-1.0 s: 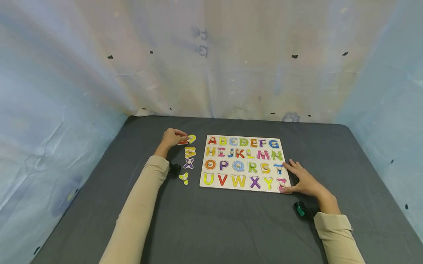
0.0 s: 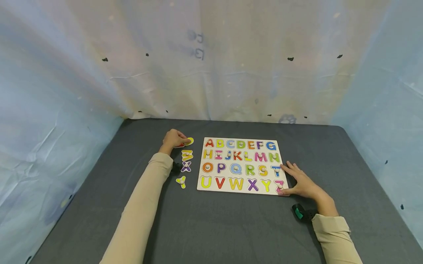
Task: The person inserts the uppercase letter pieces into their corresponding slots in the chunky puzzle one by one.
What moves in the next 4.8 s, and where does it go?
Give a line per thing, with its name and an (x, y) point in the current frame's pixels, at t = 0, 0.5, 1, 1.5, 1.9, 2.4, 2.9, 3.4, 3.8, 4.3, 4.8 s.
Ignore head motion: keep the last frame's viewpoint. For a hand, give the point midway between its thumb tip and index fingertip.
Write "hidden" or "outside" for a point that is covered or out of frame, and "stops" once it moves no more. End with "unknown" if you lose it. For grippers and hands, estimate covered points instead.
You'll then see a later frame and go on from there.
yellow letter U piece: (189, 142) (191, 141) (194, 141) (200, 151) (204, 163) (206, 172) (207, 179) (207, 182) stops
left hand: (184, 141) (186, 140) (189, 140) (194, 151) (199, 163) (200, 173) (202, 177) (202, 183) (202, 182) (182, 155) (174, 144)

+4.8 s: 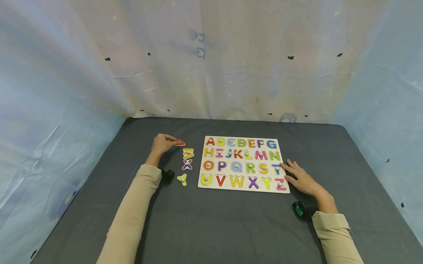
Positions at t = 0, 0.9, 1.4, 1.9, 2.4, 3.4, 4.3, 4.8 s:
red letter V piece: (180, 144) (184, 142) (201, 154) (218, 172) (221, 180) stops
yellow-orange letter W piece: (188, 153) (188, 153) (188, 153) (188, 153) (188, 153) hidden (189, 153) (196, 149)
left hand: (175, 142) (178, 142) (196, 153) (213, 172) (217, 179) (192, 152) (185, 153) (191, 151)

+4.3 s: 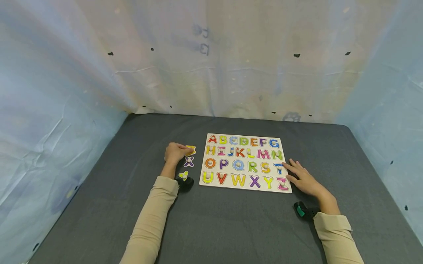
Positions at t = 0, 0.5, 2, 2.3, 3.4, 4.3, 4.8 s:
yellow-orange letter W piece: (191, 150) (198, 147) (239, 179) stops
left hand: (187, 151) (193, 148) (236, 181) (235, 182) (233, 182) (192, 157) (187, 161)

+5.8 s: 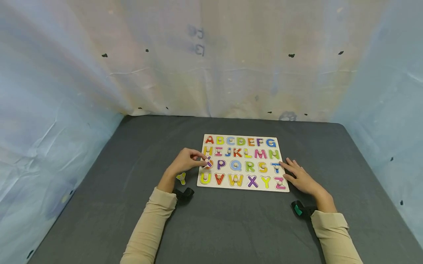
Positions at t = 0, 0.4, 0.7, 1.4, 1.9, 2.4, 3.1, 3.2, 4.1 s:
purple letter X piece: (208, 162) (228, 170) (240, 175) (253, 181) stops
yellow letter Y piece: (181, 177) (181, 177) (181, 177) (181, 177) (181, 177) (181, 177) (181, 177) (183, 180) (205, 175)
left hand: (204, 162) (225, 172) (237, 175) (251, 182) (247, 180) (219, 170) (185, 176) (182, 178) (202, 176)

